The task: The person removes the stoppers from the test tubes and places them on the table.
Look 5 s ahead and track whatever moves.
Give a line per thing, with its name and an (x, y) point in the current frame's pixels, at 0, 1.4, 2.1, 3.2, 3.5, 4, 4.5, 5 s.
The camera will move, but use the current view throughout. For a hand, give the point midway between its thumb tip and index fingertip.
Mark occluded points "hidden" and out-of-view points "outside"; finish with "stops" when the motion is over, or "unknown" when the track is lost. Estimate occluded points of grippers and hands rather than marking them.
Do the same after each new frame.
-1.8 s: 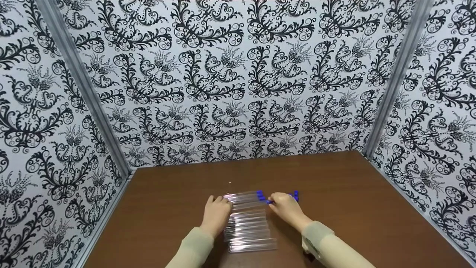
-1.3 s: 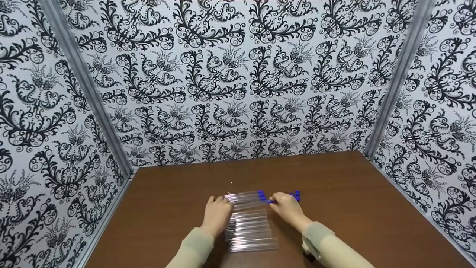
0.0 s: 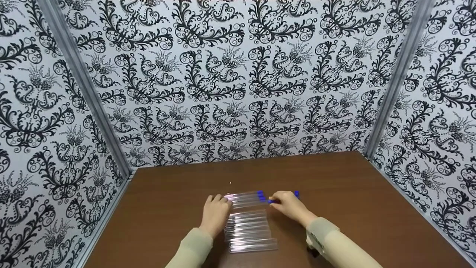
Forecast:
blue stopper: (270, 201) (283, 193) (295, 189) (302, 196) stops
right hand: (271, 205) (284, 195) (296, 192) (303, 201) (304, 201) (304, 199) (282, 197) (270, 202)

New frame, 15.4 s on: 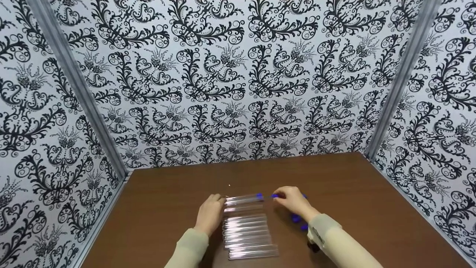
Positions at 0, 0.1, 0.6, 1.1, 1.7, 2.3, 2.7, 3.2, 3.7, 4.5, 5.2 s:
blue stopper: (274, 196) (276, 194) (287, 190) (289, 186) (290, 189) (289, 193) (286, 193) (283, 190) (278, 187) stops
left hand: (226, 205) (225, 205) (226, 208) (225, 210) (226, 211) (226, 212) (224, 214) (224, 212) (222, 214) (224, 206) (226, 208)
right hand: (275, 199) (277, 197) (289, 195) (294, 195) (292, 197) (294, 199) (292, 197) (279, 196) (267, 205) (264, 203) unknown

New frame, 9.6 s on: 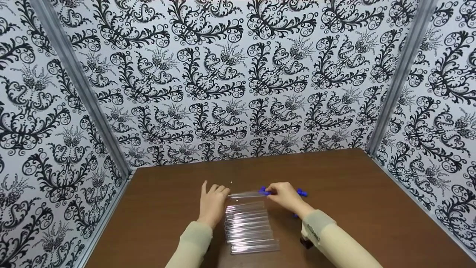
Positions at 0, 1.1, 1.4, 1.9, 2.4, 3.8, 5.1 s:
blue stopper: (267, 193) (276, 191) (276, 191) (282, 192) (288, 198) (285, 202) hidden
right hand: (268, 196) (276, 195) (276, 194) (282, 194) (288, 202) (283, 204) (264, 198)

